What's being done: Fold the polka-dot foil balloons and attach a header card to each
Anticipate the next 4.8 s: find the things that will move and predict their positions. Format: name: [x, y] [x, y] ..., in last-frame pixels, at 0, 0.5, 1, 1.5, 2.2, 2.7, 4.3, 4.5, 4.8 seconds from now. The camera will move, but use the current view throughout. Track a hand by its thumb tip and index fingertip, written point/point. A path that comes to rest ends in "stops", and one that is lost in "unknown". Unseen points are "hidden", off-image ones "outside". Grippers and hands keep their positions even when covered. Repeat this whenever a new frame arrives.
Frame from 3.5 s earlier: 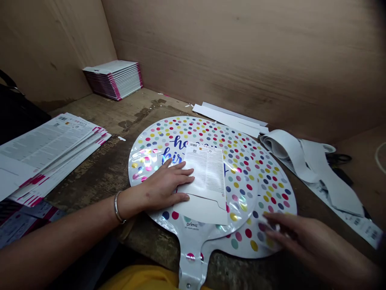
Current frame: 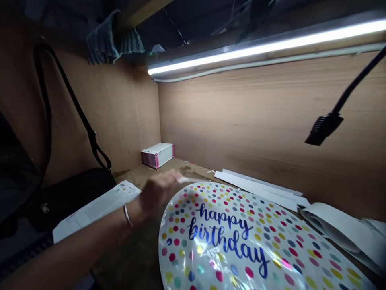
white printed card sleeve: [180, 179] [160, 146] stops
polka-dot happy birthday foil balloon: [226, 240] [226, 240] [226, 240] [226, 250] [228, 248] [227, 247] [229, 227] [277, 189] hidden
left hand: [175, 183]/[181, 179] [159, 151]/[157, 148] [198, 269]/[207, 257] outside outside outside [227, 252]/[224, 223] [227, 254]/[218, 215] [227, 255]/[217, 215]

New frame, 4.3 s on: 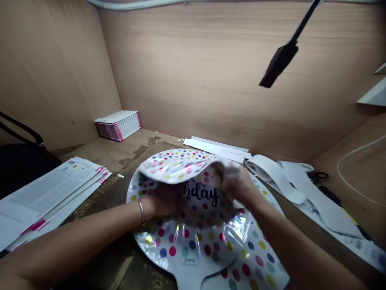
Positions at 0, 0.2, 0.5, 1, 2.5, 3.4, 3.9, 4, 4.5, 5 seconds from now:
polka-dot happy birthday foil balloon: [192, 182] [232, 146] hidden hidden [190, 202] [192, 190] [196, 192] stops
left hand: [189, 200]/[188, 180] [189, 202]/[184, 175] [189, 202]/[184, 175] [188, 196]/[178, 166] [146, 230]/[167, 225] [152, 184]/[144, 191] [150, 185]/[144, 192] [150, 184]/[144, 190] [150, 178]/[145, 180] [200, 236]/[206, 209]
right hand: [220, 170]/[217, 173] [270, 127]/[262, 132] unknown

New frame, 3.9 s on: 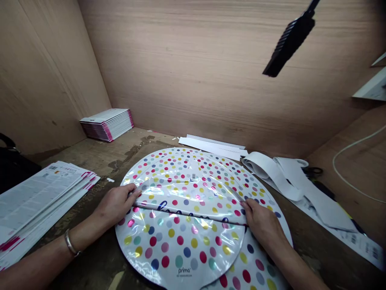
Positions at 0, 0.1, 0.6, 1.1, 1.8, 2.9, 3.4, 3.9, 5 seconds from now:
polka-dot happy birthday foil balloon: [191, 196] [190, 194] [191, 192] [190, 196] [189, 195] [202, 232] [176, 240] [178, 240] [181, 192]
left hand: [141, 190]/[135, 198] [141, 188]/[135, 195] [141, 182]/[136, 184] [196, 244]/[202, 213] [149, 223]/[153, 197] [174, 218]/[185, 215] [157, 229]/[165, 220] [150, 227]/[162, 224] [147, 203]/[150, 193]
right hand: [243, 202]/[243, 209] [243, 201]/[244, 208] [239, 196]/[241, 205] [205, 230]/[203, 204] [212, 227]/[206, 207] outside/[200, 246] [238, 261]/[217, 230] [231, 241]/[214, 212] [212, 197]/[216, 204]

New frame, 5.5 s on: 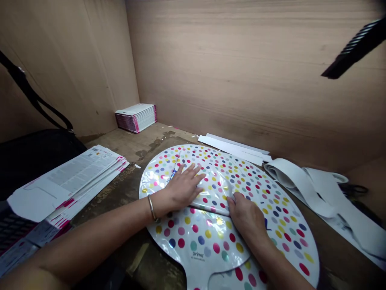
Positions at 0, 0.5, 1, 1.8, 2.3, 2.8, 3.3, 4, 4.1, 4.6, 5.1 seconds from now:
polka-dot happy birthday foil balloon: [202, 187] [201, 187] [196, 185] [197, 184] [213, 174] [205, 222] [209, 204] [213, 205] [219, 208] [227, 212] [231, 213]
left hand: [197, 190]/[201, 177] [204, 201]/[204, 180] [187, 176]/[188, 164] [189, 169]/[182, 166] [204, 154]/[203, 150] [180, 212]/[187, 214] [181, 196]/[178, 200] [190, 195]/[198, 188] [207, 205]/[215, 191] [212, 212]/[214, 191] [210, 213]/[215, 191]
right hand: [230, 196]/[232, 203] [222, 211]/[230, 195] [210, 201]/[208, 188] [210, 201]/[208, 187] [234, 166]/[244, 149] [242, 240]/[227, 227] [241, 224]/[245, 240] [237, 214]/[239, 218] [239, 216]/[240, 219] [241, 239]/[246, 218] [221, 196]/[221, 191]

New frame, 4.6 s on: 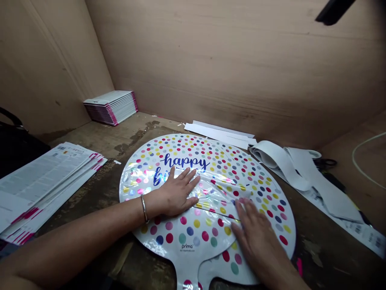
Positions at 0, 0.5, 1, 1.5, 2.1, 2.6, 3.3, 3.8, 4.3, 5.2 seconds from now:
polka-dot happy birthday foil balloon: [214, 197] [218, 198] [200, 211] [197, 206] [199, 192] [203, 189] [203, 198] [221, 201] [254, 264] hidden
white printed card sleeve: [39, 177] [39, 177] [39, 177] [39, 177] [39, 177] [39, 177] [39, 177] [39, 177] [39, 177] [26, 185]
left hand: [198, 200]/[201, 179] [197, 201]/[201, 179] [186, 209]/[192, 210] [177, 211]/[184, 216] [183, 193]/[182, 188] [188, 197]/[193, 196] [186, 209]/[199, 197] [202, 197]/[209, 194] [237, 246]/[230, 229] [35, 211]/[49, 197]
right hand: [228, 221]/[232, 200] [207, 183]/[208, 178] [215, 202]/[211, 183] [213, 221]/[201, 222] [210, 205]/[214, 199] [210, 210]/[197, 196] [198, 224]/[211, 191] [234, 212]/[239, 185] [275, 260]/[242, 227] unknown

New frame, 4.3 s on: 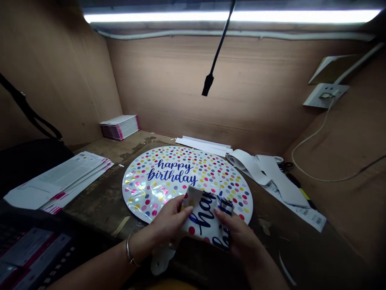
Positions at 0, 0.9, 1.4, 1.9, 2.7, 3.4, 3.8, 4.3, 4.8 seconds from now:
polka-dot happy birthday foil balloon: [207, 216] hidden hidden [226, 222] [216, 206] [202, 204] [188, 199] [219, 209] [201, 208]
white printed card sleeve: [57, 177] [67, 179] [74, 177] [170, 190] [182, 203] [175, 208] [180, 220] [181, 205] [183, 210]
left hand: [195, 203]/[196, 199] [64, 194]/[73, 187] [53, 189]/[68, 184] [170, 211]/[174, 210] [179, 211]/[192, 191] [175, 221]/[188, 184] [172, 226]/[189, 187] [172, 220]/[187, 182] [172, 227]/[190, 187]

